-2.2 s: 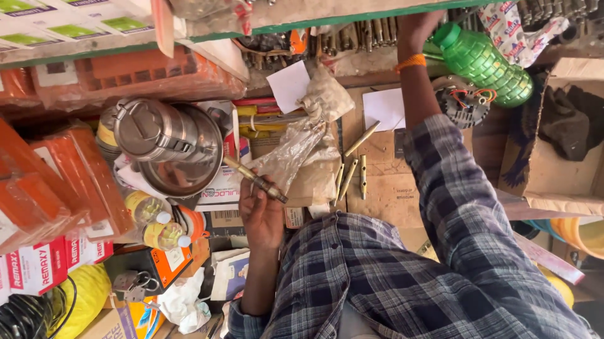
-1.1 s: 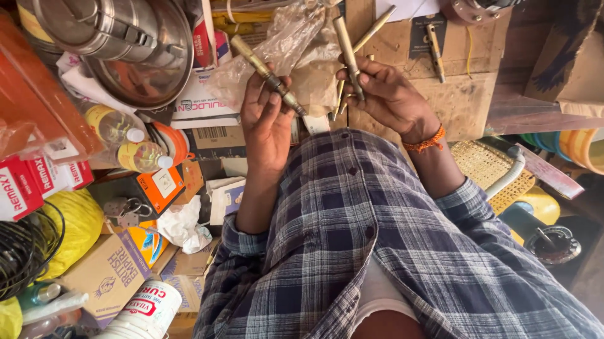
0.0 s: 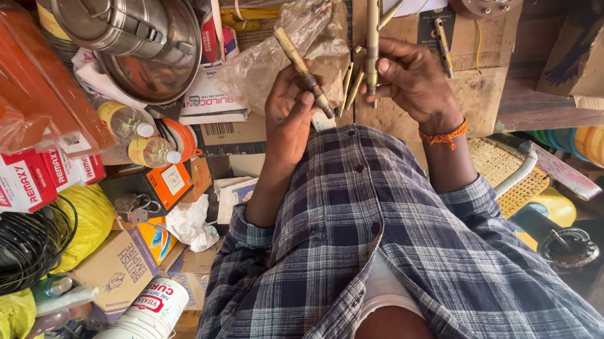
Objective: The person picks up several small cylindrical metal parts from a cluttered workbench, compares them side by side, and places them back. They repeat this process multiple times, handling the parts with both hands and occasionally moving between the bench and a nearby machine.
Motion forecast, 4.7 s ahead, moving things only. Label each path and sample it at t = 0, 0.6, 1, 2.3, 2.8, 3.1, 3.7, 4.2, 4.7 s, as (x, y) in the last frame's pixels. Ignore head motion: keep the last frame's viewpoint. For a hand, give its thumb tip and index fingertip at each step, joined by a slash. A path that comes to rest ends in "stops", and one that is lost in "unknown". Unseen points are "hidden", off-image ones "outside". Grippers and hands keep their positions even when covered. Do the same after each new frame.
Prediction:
worn brass shaft with dark band: (304, 73) (320, 76) (315, 74) (268, 61) (278, 54) (248, 64) (318, 64) (278, 46) (271, 42)
tarnished brass shaft with holes: (372, 52) (333, 69) (327, 65) hidden hidden hidden hidden hidden hidden
left hand: (310, 95)/(306, 62) (320, 99)/(318, 62) (315, 97)/(312, 60) (275, 79)/(268, 51) (283, 76)/(278, 45) (257, 80)/(246, 53) (317, 80)/(320, 49) (281, 65)/(276, 35) (275, 61)/(272, 31)
right hand: (382, 63)/(365, 44) (349, 92)/(340, 67) (343, 87)/(332, 62) outside outside outside outside outside outside

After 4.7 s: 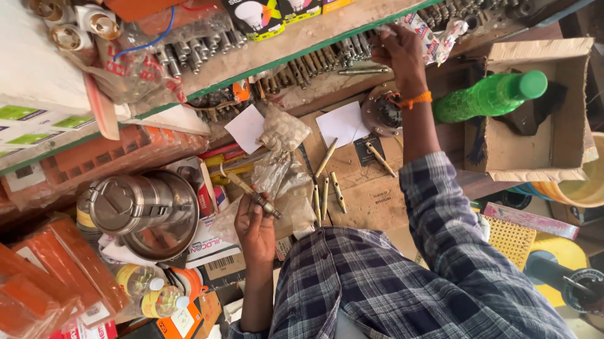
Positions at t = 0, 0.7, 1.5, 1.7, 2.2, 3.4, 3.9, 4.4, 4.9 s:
worn brass shaft with dark band: (254, 195) (261, 194) (257, 196) (255, 193) (251, 197) (303, 192) (296, 196) stops
silver steel shaft: hidden hidden hidden hidden hidden (325, 177) (301, 185) (298, 188) (296, 188)
left hand: (259, 208)/(253, 186) (264, 208)/(259, 186) (261, 208)/(255, 190) (260, 206)/(253, 187) (257, 208)/(250, 189) (308, 209)/(304, 185) (300, 212)/(293, 186) (297, 211)/(289, 184) (296, 211)/(288, 185)
right hand: (384, 26)/(384, 16) (390, 23)/(399, 6) (357, 53)/(369, 36) (358, 51)/(370, 30) (381, 48)/(379, 35) (333, 193)/(323, 179) (319, 202)/(307, 185) (315, 201)/(304, 186) (313, 205)/(303, 187)

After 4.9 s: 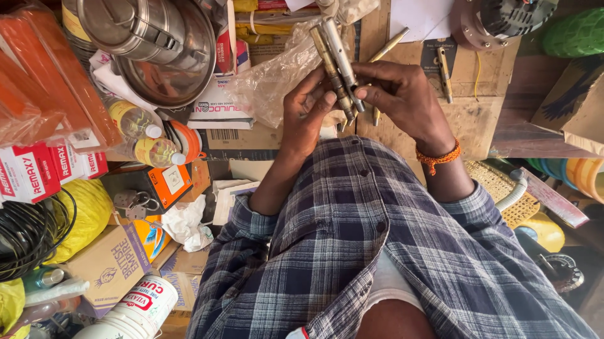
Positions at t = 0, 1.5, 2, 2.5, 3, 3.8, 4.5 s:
worn brass shaft with dark band: (332, 73) hidden hidden hidden hidden (308, 93) (348, 95)
brass shaft with holes: (444, 74) (444, 74) (444, 74) (444, 74) (444, 74) (449, 82) (393, 96)
left hand: (332, 94)/(331, 61) (322, 44)/(324, 21) unknown
right hand: (356, 93)/(352, 67) outside outside outside (416, 123)/(406, 109) (445, 101)/(456, 88) (404, 109)/(398, 93)

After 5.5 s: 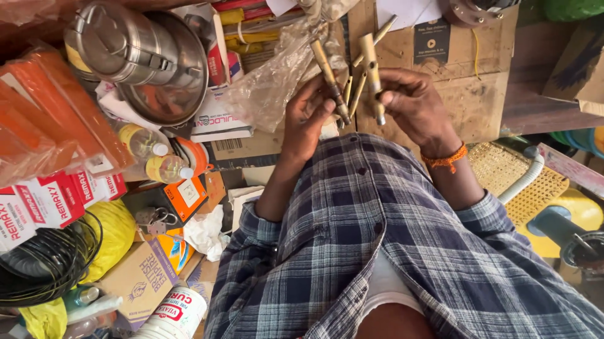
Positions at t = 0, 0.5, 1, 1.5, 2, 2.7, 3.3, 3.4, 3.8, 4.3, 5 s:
worn brass shaft with dark band: (330, 82) (327, 81) (327, 80) (328, 80) (326, 81) (298, 81) (295, 81) (292, 82) (292, 84) (295, 84) (332, 85)
brass shaft with holes: (374, 80) (336, 81) (337, 79) (337, 79) (334, 80) (399, 73) (427, 64) (427, 67) (435, 66) stops
brass shaft with holes: (375, 88) (375, 88) (375, 88) (375, 88) (375, 88) (375, 88) (375, 88) (375, 88) (375, 88) (371, 81) (384, 65)
left hand: (332, 103)/(331, 71) (326, 102)/(324, 72) (329, 101)/(326, 71) (329, 101)/(326, 71) (326, 102)/(325, 72) (303, 100)/(298, 70) (300, 100)/(293, 70) (297, 101)/(290, 72) (296, 104)/(290, 74) (299, 102)/(294, 74) (333, 104)/(333, 74)
right hand: (384, 98)/(373, 76) (352, 94)/(343, 74) (354, 89)/(344, 72) (353, 87)/(343, 71) (350, 89)/(340, 73) (402, 85)/(401, 74) (427, 72)/(427, 63) (425, 73)/(423, 64) (391, 100)/(389, 95) (379, 95)/(382, 88) (387, 92)/(381, 71)

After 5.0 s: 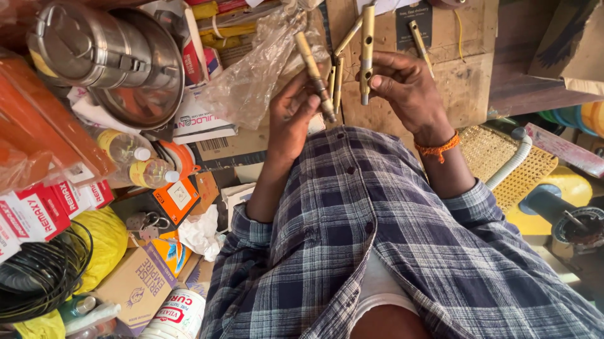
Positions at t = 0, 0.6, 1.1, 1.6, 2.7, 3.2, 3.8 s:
worn brass shaft with dark band: (315, 77) (309, 79) (304, 78) (305, 78) (292, 84) (291, 85) hidden
brass shaft with holes: (366, 55) (322, 76) (316, 74) (317, 73) (305, 80) (302, 81) (376, 66)
left hand: (317, 97)/(315, 65) (310, 101)/(306, 65) (307, 101)/(303, 66) (307, 102)/(301, 66) (298, 109)/(289, 72) (295, 108)/(285, 70) (344, 56)/(339, 29)
right hand: (372, 82)/(365, 59) (339, 95)/(332, 74) (336, 96)/(327, 75) (336, 95)/(328, 75) (327, 100)/(319, 75) (323, 102)/(315, 75) (383, 106)/(370, 86)

